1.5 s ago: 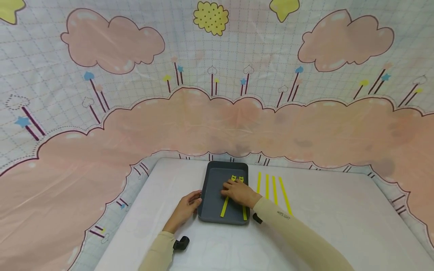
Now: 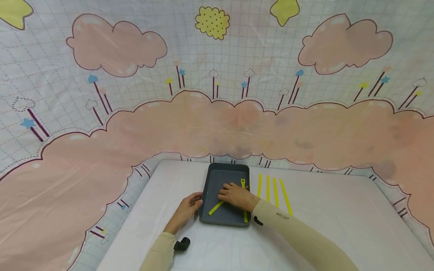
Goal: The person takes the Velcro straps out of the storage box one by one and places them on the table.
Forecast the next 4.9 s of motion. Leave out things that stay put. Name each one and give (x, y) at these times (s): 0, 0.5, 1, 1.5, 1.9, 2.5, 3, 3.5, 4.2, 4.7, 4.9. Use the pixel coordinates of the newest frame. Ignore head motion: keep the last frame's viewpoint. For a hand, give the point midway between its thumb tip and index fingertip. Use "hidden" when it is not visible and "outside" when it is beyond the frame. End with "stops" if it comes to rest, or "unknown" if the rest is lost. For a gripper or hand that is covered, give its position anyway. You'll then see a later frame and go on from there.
yellow Velcro strap: (224, 201) (221, 196) (222, 188) (231, 185) (236, 185) (244, 186) (259, 189) (275, 192) (293, 198) (300, 199) (301, 198)
right hand: (218, 199) (217, 193) (218, 188) (223, 183) (230, 179) (239, 182) (254, 185) (270, 188) (288, 193) (295, 194) (296, 194)

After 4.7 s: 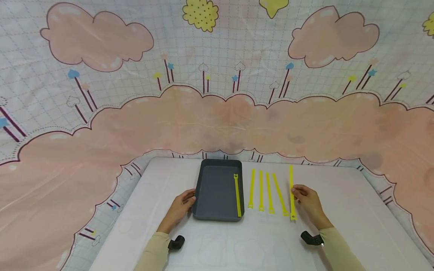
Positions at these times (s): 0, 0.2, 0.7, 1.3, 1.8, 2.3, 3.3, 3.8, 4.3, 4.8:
right hand: (287, 188) (287, 188) (285, 189) (284, 189) (285, 190) (286, 186) (267, 182) (259, 182) (251, 184) (242, 187)

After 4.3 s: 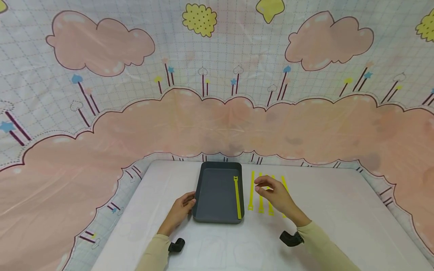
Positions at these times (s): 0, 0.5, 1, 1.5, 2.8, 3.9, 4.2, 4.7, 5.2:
right hand: (250, 185) (241, 188) (233, 188) (228, 191) (224, 195) stops

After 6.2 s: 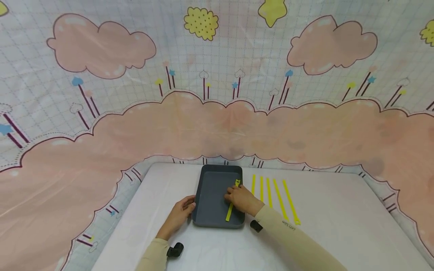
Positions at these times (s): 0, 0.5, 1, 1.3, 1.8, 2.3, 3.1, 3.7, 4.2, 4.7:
yellow Velcro strap: (233, 200) (231, 201) (231, 202) (231, 202) (231, 202) (231, 202) (226, 197) (230, 193) (235, 191) (243, 192)
right hand: (225, 200) (224, 198) (224, 199) (223, 200) (223, 201) (223, 201) (221, 195) (225, 194) (228, 191) (235, 188)

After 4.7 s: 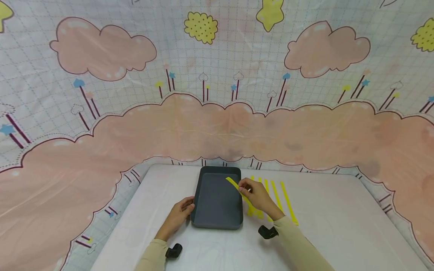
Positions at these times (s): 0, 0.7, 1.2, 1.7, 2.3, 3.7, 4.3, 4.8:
yellow Velcro strap: (241, 193) (255, 194) (265, 194) (279, 192) (292, 194) (300, 199) (299, 201) (298, 203)
right hand: (234, 188) (247, 187) (258, 187) (273, 185) (286, 186) (294, 194) stops

